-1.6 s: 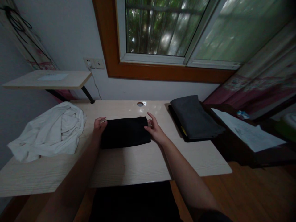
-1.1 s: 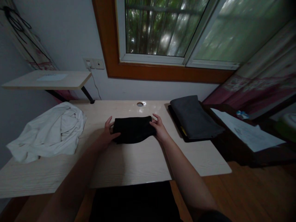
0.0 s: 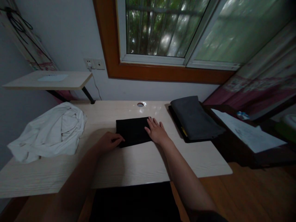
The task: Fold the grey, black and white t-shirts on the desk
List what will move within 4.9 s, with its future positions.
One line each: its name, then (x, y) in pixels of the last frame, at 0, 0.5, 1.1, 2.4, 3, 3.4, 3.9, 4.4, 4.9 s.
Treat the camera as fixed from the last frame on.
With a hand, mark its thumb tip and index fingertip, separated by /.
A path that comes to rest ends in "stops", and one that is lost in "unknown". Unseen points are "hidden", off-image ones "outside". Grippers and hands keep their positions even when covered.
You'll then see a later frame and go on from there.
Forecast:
folded black t-shirt: (135, 131) (137, 131) (136, 138) (131, 132) (131, 135) (130, 139) stops
left hand: (122, 140)/(124, 141) (119, 134)/(122, 135) (122, 138)/(128, 134) (118, 136)/(122, 134) (117, 130)/(120, 127) (117, 130)/(120, 129) (117, 130)/(121, 127) (118, 131)/(121, 127) (120, 132)/(123, 128)
right hand: (146, 128)/(147, 120) (150, 126)/(150, 119) (154, 123)/(155, 115) (145, 127)/(142, 124) (141, 134)/(140, 130) (143, 129)/(140, 126) (143, 126)/(141, 123) (141, 131)/(138, 128) (142, 126)/(139, 127)

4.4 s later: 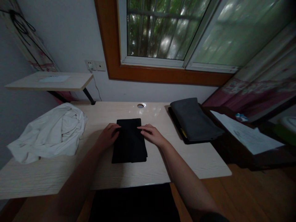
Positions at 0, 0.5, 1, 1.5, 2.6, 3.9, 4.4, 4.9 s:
left hand: (118, 132)/(121, 128) (120, 133)/(123, 129) (121, 135)/(123, 129) (124, 139)/(129, 132) (121, 132)/(125, 125) (113, 161)/(118, 166) (119, 136)/(120, 127) (118, 136)/(119, 127)
right hand: (141, 132)/(138, 129) (142, 127)/(139, 129) (145, 127)/(144, 129) (137, 134)/(134, 127) (134, 139)/(134, 129) (145, 139)/(139, 136) (122, 135)/(121, 125) (138, 127)/(138, 121)

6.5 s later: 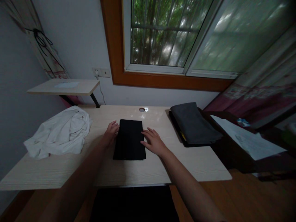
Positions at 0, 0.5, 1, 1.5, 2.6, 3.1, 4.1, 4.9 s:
left hand: (120, 125)/(118, 121) (128, 129)/(125, 122) (126, 128)/(126, 118) (127, 128)/(124, 116) (127, 132)/(122, 117) (128, 130)/(123, 117) (125, 129)/(124, 117) (126, 127)/(124, 119)
right hand: (142, 142)/(141, 133) (142, 144)/(140, 134) (143, 137)/(147, 124) (143, 137)/(147, 122) (148, 129)/(140, 136) (143, 138)/(148, 129) (143, 142)/(141, 135) (142, 138)/(144, 127)

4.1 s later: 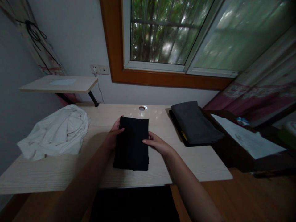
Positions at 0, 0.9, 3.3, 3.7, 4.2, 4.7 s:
folded black t-shirt: (132, 143) (133, 141) (192, 119) stops
left hand: (125, 129)/(124, 117) (127, 126)/(124, 118) (127, 127)/(128, 124) stops
right hand: (144, 142)/(141, 135) (143, 138)/(145, 127) (200, 116)/(202, 114) (185, 110)/(186, 104) (183, 109)/(187, 106) (179, 113)/(180, 108)

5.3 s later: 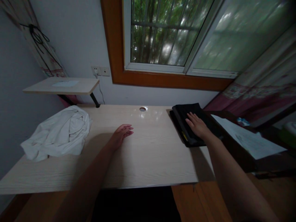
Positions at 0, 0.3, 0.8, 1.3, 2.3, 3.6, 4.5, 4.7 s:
crumpled white shirt: (63, 131) (63, 131) (63, 131) (63, 131) (63, 131) (112, 131) (146, 129) (145, 131)
left hand: (129, 128)/(130, 126) (129, 128)/(130, 127) (129, 128)/(130, 126) (128, 127)/(129, 126) (75, 128)/(67, 120) (128, 129)/(129, 127) (132, 139)/(129, 124) (126, 137)/(126, 126)
right hand: (187, 120)/(187, 115) (191, 129)/(192, 121) (167, 132)/(164, 123) (142, 137)/(140, 129) (145, 135)/(142, 130) (142, 140)/(145, 123) (173, 124)/(172, 125) (171, 124)/(176, 120)

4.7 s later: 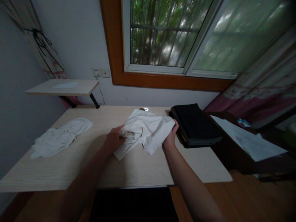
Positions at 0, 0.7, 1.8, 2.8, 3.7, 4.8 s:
crumpled white shirt: (143, 131) (137, 130) (130, 127) (133, 146) (138, 141) (137, 143)
left hand: (124, 137)/(125, 126) (113, 131)/(113, 124) unknown
right hand: (169, 125)/(174, 120) (145, 135)/(143, 135) (166, 129)/(168, 127) (139, 129)/(136, 130) unknown

